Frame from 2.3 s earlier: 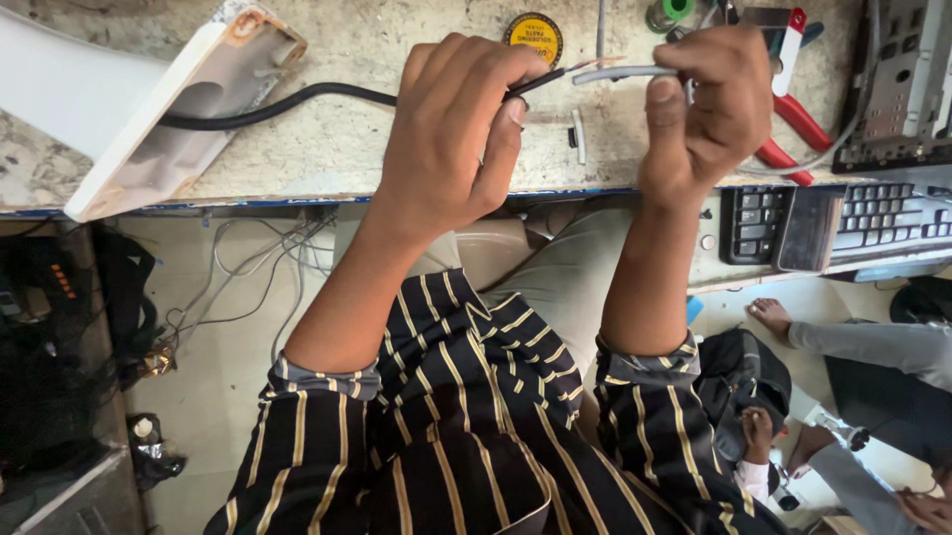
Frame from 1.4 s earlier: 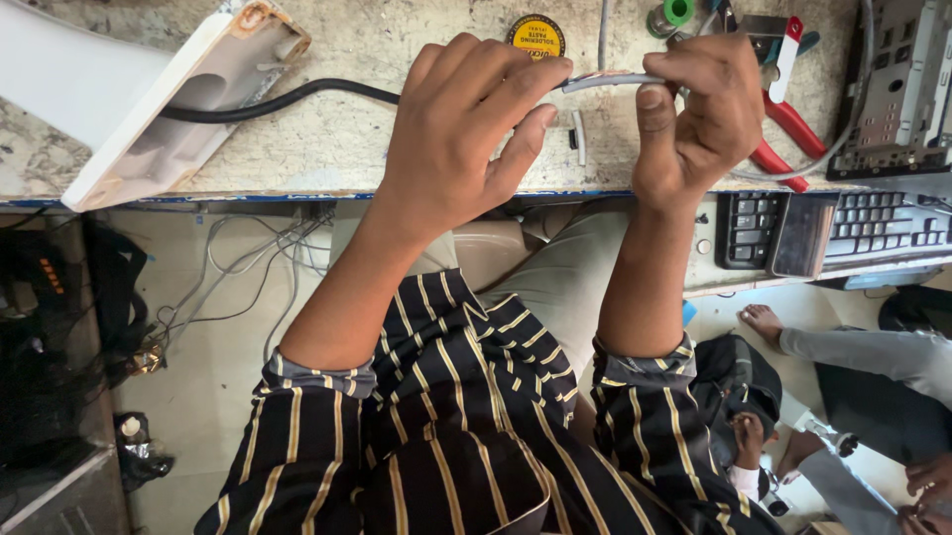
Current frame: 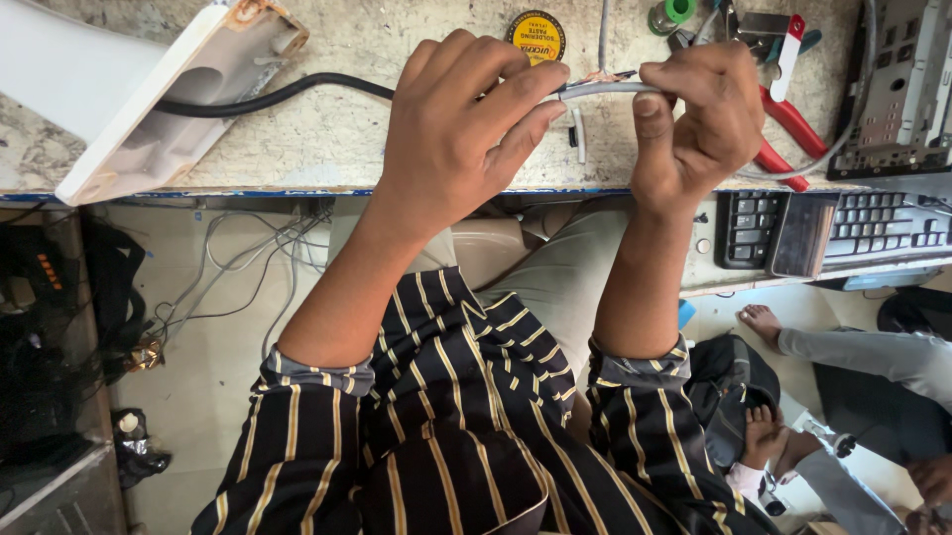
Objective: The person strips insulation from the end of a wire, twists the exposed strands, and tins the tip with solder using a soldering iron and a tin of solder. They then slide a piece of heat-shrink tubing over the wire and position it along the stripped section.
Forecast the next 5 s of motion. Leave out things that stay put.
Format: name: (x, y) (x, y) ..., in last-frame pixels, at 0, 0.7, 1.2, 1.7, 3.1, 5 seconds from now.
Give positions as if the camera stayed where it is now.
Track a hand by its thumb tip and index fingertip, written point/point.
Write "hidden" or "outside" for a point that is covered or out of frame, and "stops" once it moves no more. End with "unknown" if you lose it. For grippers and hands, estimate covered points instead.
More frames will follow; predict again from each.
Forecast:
black camera cable: (354, 83) (361, 117) (371, 113) (374, 128) (520, 166) (487, 153)
gray heat-shrink tubing: (607, 88) (607, 120) (612, 116) (612, 126) (680, 179) hidden
left hand: (550, 115)/(559, 74) (547, 146)/(560, 115) (556, 141)/(568, 114) (557, 146)/(561, 123) (652, 195)/(673, 175) (625, 174)/(640, 170)
right hand: (635, 93)/(650, 72) (631, 120)/(645, 96) (637, 108)/(647, 88) (635, 126)/(647, 102) (676, 182)/(694, 166) unknown

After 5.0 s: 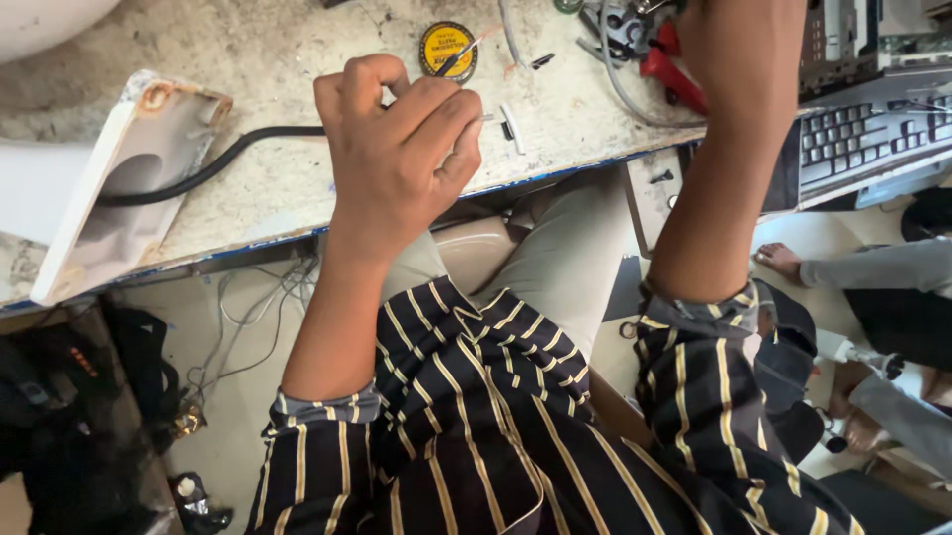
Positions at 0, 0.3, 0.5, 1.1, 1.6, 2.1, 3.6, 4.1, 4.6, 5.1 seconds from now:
black camera cable: (297, 131) (260, 129) (245, 134) (259, 136) (241, 120) (246, 110) (246, 103) (272, 108) (240, 140) (260, 123)
gray heat-shrink tubing: hidden hidden hidden hidden hidden hidden hidden hidden (387, 126) (413, 107)
knife with red and white handle: hidden hidden hidden hidden (499, 119) (494, 121) (490, 136) (480, 114) outside outside
left hand: (463, 124)/(466, 115) (437, 118)/(436, 109) (428, 117)/(420, 114) (441, 120)/(436, 108) (428, 115)/(414, 93) (421, 105)/(414, 84) (424, 116)/(410, 93) (444, 119)/(432, 92) (417, 128)/(400, 117) (440, 113)/(423, 98)

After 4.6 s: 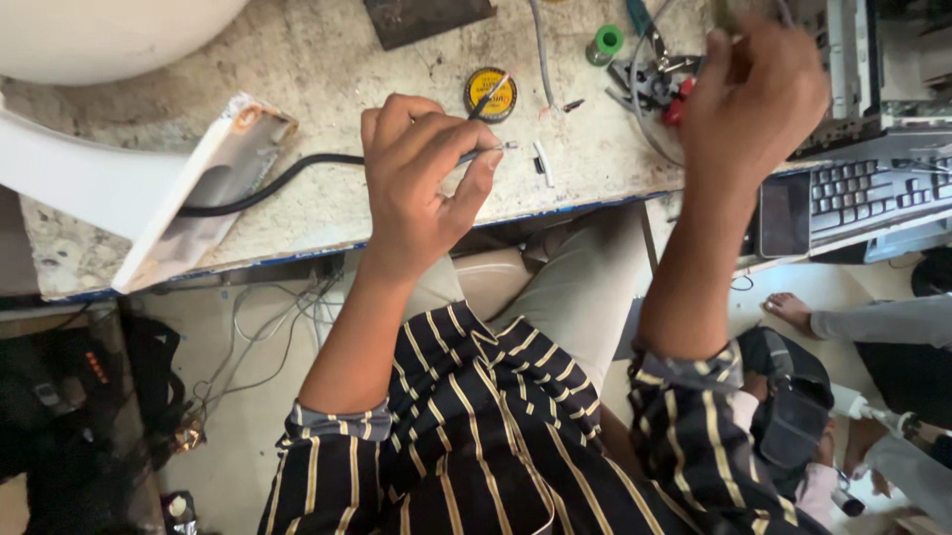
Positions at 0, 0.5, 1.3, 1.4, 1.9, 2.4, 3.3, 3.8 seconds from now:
black camera cable: (342, 158) (348, 158) (364, 152) (373, 147) (368, 145) stops
gray heat-shrink tubing: (473, 155) (497, 139) (515, 142) (551, 147) (578, 190) (596, 172) (596, 170) hidden
knife with red and white handle: (729, 30) (752, 61) stops
left hand: (500, 158)/(486, 147) (520, 146)/(507, 132) (541, 150)/(524, 122) (574, 156)/(557, 132) (612, 188)/(595, 178) (599, 171)/(593, 162) (616, 177)/(599, 159) (611, 192)/(604, 172)
right hand: (720, 55)/(733, 35) (584, 107)/(598, 81) (544, 132)/(543, 121) (584, 136)/(581, 130) (747, 76)/(745, 80) (642, 124)/(648, 113) (595, 173)/(613, 159) (701, 98)/(699, 82)

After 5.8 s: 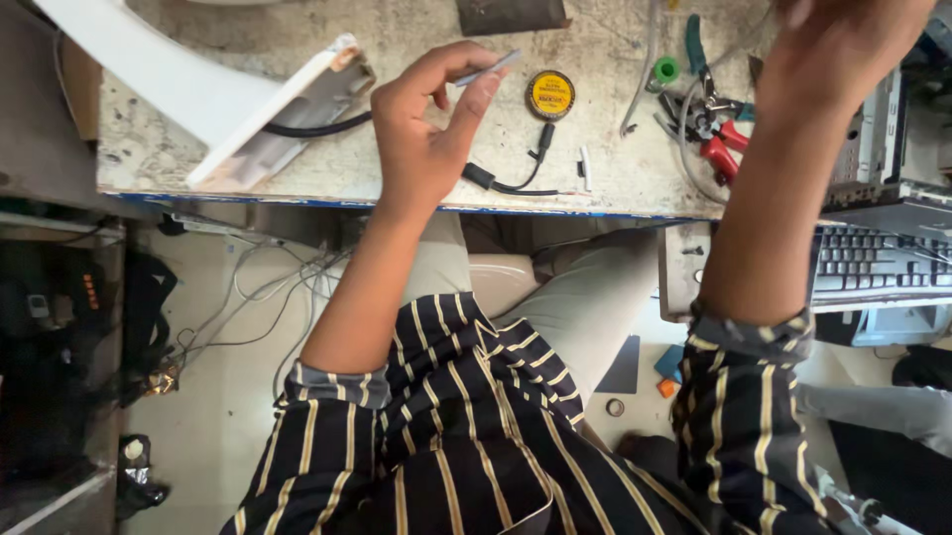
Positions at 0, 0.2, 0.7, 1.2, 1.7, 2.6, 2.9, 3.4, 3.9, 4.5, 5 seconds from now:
gray heat-shrink tubing: (485, 70) (523, 71) (550, 65) (563, 70) (560, 72) (564, 74) (564, 79) (555, 74) (562, 76) (563, 75) (534, 64)
yellow-handled soldering iron: hidden (747, 34) (730, 35) (716, 39) (733, 38) (722, 43) (708, 48) (735, 39) (719, 43) (703, 50) (830, 2)
left hand: (495, 78)/(490, 62) (537, 80)/(527, 63) (568, 75)/(557, 58) (574, 80)/(570, 58) (575, 81)/(567, 59) (579, 86)/(571, 62) (580, 88)/(571, 65) (568, 83)/(557, 62) (574, 85)/(565, 64) (575, 84)/(566, 64) (544, 75)/(533, 58)

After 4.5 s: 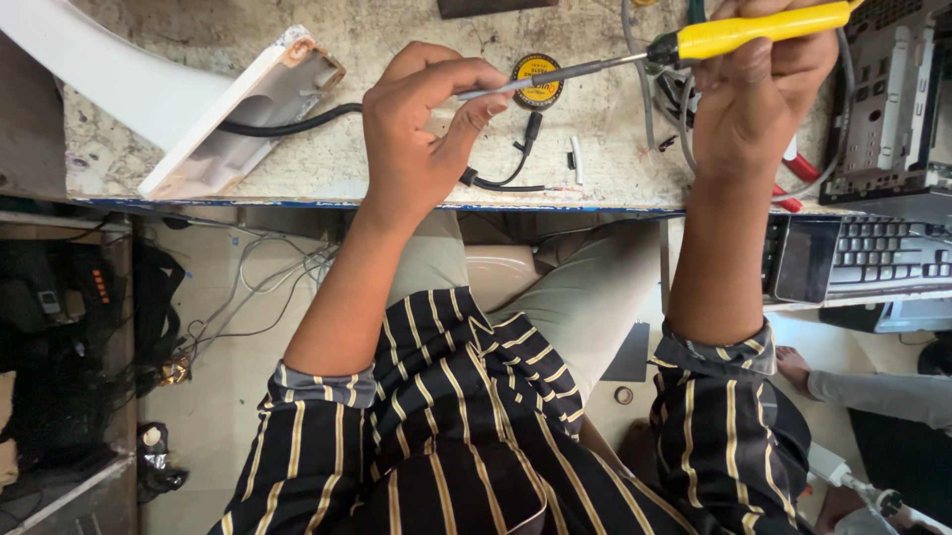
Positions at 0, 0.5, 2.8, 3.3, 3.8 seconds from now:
gray heat-shrink tubing: (494, 89) (456, 79) (445, 100) (433, 95) (440, 81)
yellow-handled soldering iron: (669, 49) outside hidden hidden hidden
left hand: (509, 99)/(496, 76) (467, 92)/(456, 71) (455, 117)/(449, 94) (417, 106)/(417, 85) (440, 98)/(440, 76)
right hand: (765, 38)/(755, 23) outside unknown

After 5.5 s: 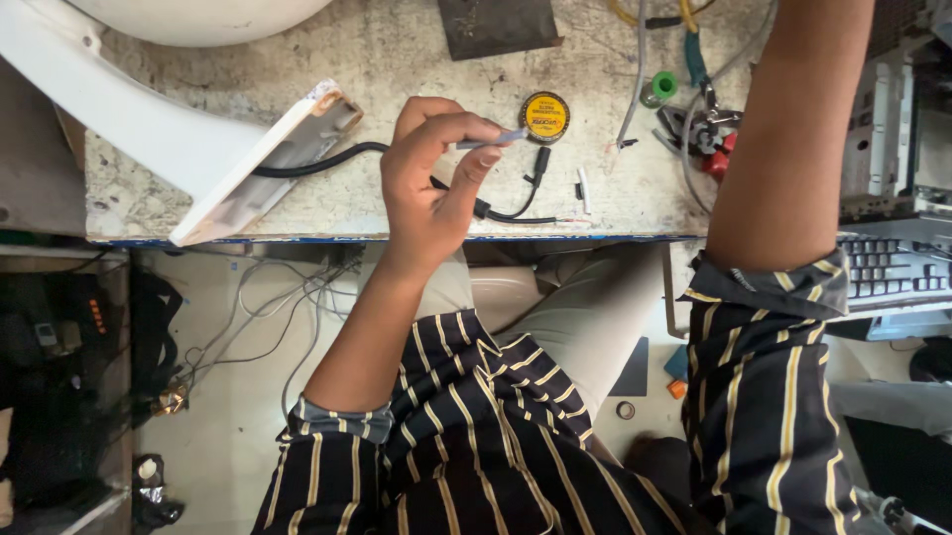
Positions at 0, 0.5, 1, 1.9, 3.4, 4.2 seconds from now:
gray heat-shrink tubing: (494, 140) (490, 149) (518, 137) (565, 144) (574, 161) (569, 169)
left hand: (503, 149)/(493, 132) (501, 158)/(491, 139) (530, 144)/(518, 126) (576, 156)/(564, 137) (582, 172)/(577, 152) (574, 184)/(566, 158)

